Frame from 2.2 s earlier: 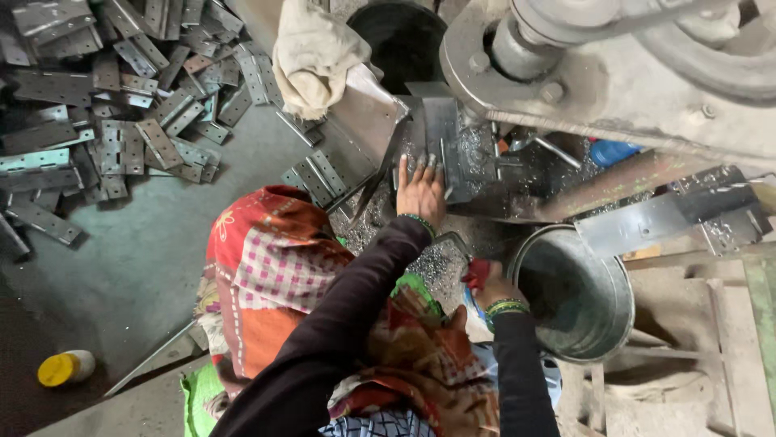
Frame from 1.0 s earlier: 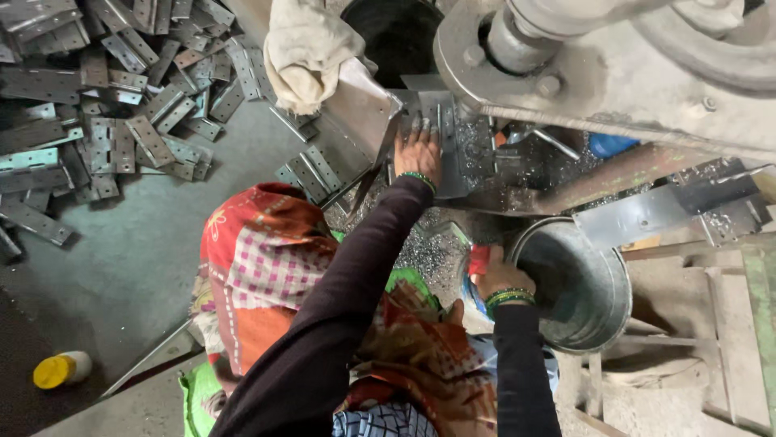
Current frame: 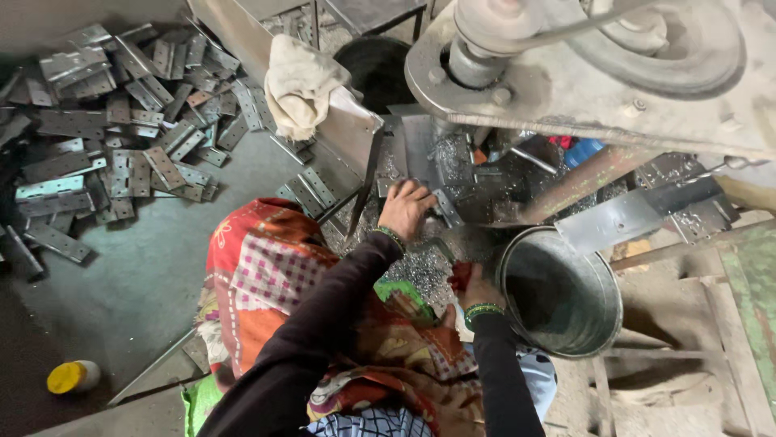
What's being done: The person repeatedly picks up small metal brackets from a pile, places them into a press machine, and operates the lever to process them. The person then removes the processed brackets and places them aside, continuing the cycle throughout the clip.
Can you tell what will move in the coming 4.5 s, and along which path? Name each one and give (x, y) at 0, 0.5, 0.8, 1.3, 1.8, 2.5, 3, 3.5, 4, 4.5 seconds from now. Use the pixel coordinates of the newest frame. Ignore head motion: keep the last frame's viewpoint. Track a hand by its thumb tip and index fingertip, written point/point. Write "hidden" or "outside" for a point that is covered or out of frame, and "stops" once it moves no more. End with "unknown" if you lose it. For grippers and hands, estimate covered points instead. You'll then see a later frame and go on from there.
steel hinge bracket: (441, 208) (429, 183) (426, 178) (424, 191) (425, 179) (424, 180) (424, 176) (425, 167) (423, 155) (423, 150)
left hand: (424, 218)/(433, 199) (438, 209)/(435, 183) (428, 201)/(417, 172) (429, 217)/(416, 191) (431, 202)/(417, 169) (423, 205)/(419, 182) (423, 201)/(421, 178) (423, 187)/(422, 166) (418, 178)/(420, 154) (417, 168)/(419, 150)
right hand: (456, 291)/(477, 268) (455, 292)/(472, 266) (463, 283)/(482, 263) (452, 293)/(470, 276) (461, 294)/(481, 277) (452, 294)/(477, 272) (455, 299)/(479, 278) (463, 291)/(482, 272) stops

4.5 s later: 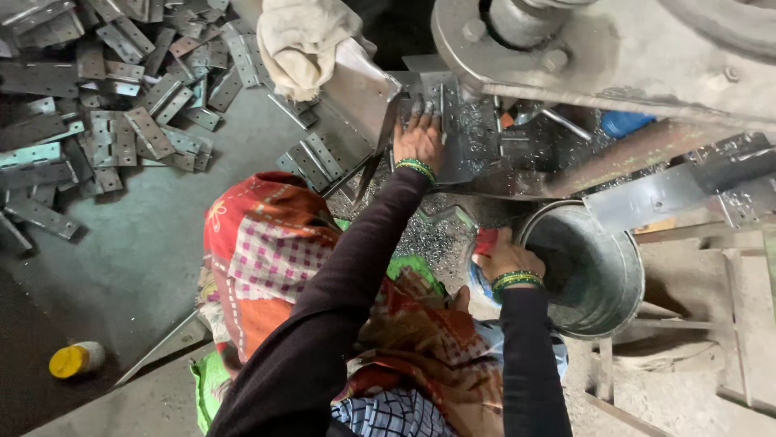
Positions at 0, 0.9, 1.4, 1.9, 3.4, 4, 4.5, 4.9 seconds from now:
crank lever with red grip: (477, 229) (464, 238) (467, 235) (466, 236) (463, 238) (469, 240) (473, 236) (475, 231)
steel hinge bracket: (315, 161) (315, 161) (318, 164) (327, 167) (439, 171) (440, 147) (440, 147) (440, 140)
left hand: (433, 132)/(436, 109) (436, 170)/(439, 134) (315, 147)/(312, 128) (337, 154)/(313, 132) (441, 212)/(432, 190) (449, 167)/(435, 130) (440, 172)/(434, 144) (436, 165)/(434, 139)
right hand: (479, 260)/(505, 239) (461, 264)/(487, 241) (466, 263)/(487, 240) (465, 265)/(487, 241) (460, 266)/(483, 247) (466, 261)/(493, 251) (470, 260)/(497, 247) (478, 258)/(502, 244)

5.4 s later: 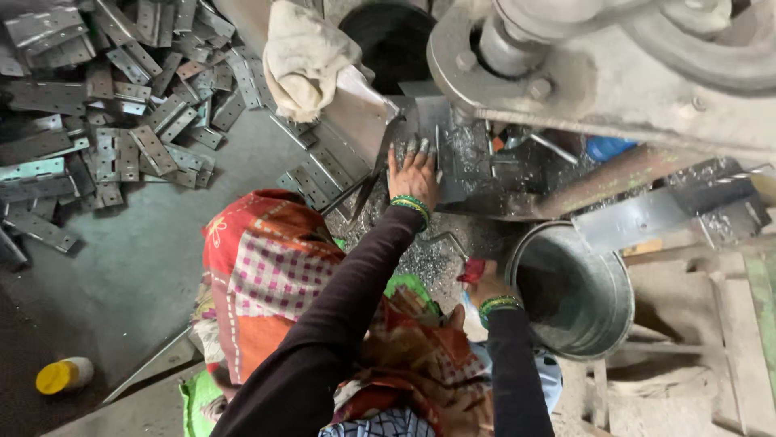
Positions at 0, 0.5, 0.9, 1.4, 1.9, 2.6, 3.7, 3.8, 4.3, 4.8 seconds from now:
steel hinge bracket: (435, 151) (433, 142) (427, 126) (438, 168) (429, 135) (435, 164) (434, 159) (433, 152) (433, 145) (434, 136)
left hand: (431, 173)/(430, 151) (426, 160)/(425, 139) (426, 144)/(428, 123) (442, 197)/(429, 161) (437, 190)/(439, 164) (442, 183)/(427, 154) (427, 185)/(429, 161) (427, 181)/(429, 158) (426, 167)/(428, 146) (424, 159)/(428, 135)

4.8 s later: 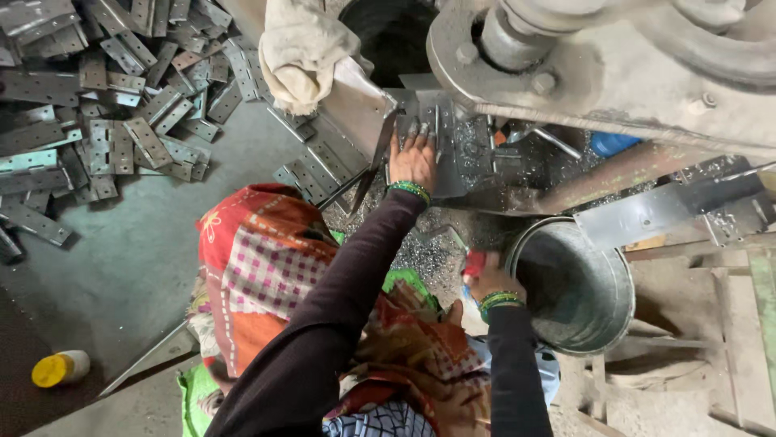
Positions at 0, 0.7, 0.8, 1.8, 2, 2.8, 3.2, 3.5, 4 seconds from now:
steel hinge bracket: (435, 129) (434, 103) (432, 76) hidden hidden hidden hidden hidden hidden
steel hinge bracket: (302, 181) (302, 181) (302, 181) (306, 178) (330, 175) (435, 164) (435, 158) (435, 153) (435, 138)
left hand: (425, 152)/(429, 128) (435, 158)/(436, 132) (441, 157)/(439, 125) (312, 163)/(299, 146) (338, 161)/(329, 139) (435, 181)/(428, 155) (438, 175)/(429, 150) (432, 173)/(431, 150) (430, 158)/(432, 138)
right hand: (469, 277)/(491, 258) (469, 276)/(492, 255) (467, 276)/(490, 255) (458, 274)/(481, 254) (457, 275)/(479, 255) (462, 271)/(489, 254) (453, 279)/(477, 262) (476, 270)/(498, 253) (473, 270)/(496, 252)

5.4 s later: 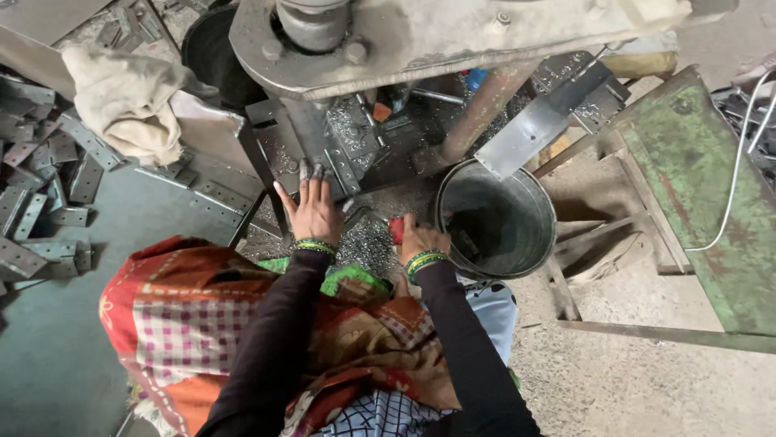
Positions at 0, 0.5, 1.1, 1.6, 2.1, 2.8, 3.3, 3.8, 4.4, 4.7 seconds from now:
crank lever with red grip: (384, 222) (393, 221) (395, 210) (402, 223) (402, 228) (404, 218) (403, 223) (399, 231) (397, 222) (400, 223)
steel hinge bracket: (335, 177) (307, 111) (332, 154) (334, 150) (331, 138) (321, 125) (323, 123) (317, 113) hidden hidden
left hand: (333, 204)/(323, 175) (344, 146)/(322, 135) (351, 171)/(323, 145) (343, 172)/(328, 148) (331, 161)/(326, 139) (325, 157)/(320, 135) (327, 154)/(322, 134) (333, 150)/(326, 133) (318, 186)/(313, 171) (246, 191)/(214, 177)
right hand: (406, 247)/(413, 221) (405, 247)/(414, 217) (409, 233)/(424, 211) (420, 251)/(429, 225) (413, 252)/(425, 227) (418, 244)/(429, 220) (415, 249)/(425, 221) (408, 252)/(419, 228) (405, 247)/(418, 220) (408, 247)/(419, 219)

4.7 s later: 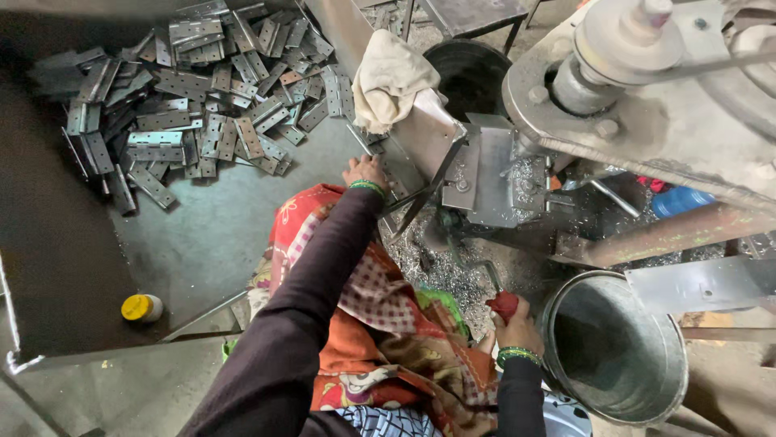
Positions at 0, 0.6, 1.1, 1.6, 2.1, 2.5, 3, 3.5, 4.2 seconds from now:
steel hinge bracket: (388, 185) (385, 187) (440, 193) (485, 211) (490, 198) (488, 193) (490, 192) (491, 180) (493, 165)
left hand: (396, 182)/(381, 159) (390, 176)/(376, 166) (433, 204)/(435, 206) (482, 224)/(476, 227) (485, 216)/(486, 189) (481, 215)/(483, 191) (478, 218)/(482, 198) (482, 204)/(485, 181) (482, 189)/(488, 168)
right hand: (492, 315)/(519, 297) (494, 315)/(520, 298) (489, 313)/(516, 296) (488, 312)/(516, 295) (507, 308)/(537, 297) (489, 316)/(519, 306) (488, 317)/(515, 306) (489, 319)/(518, 305) (486, 324)/(513, 304)

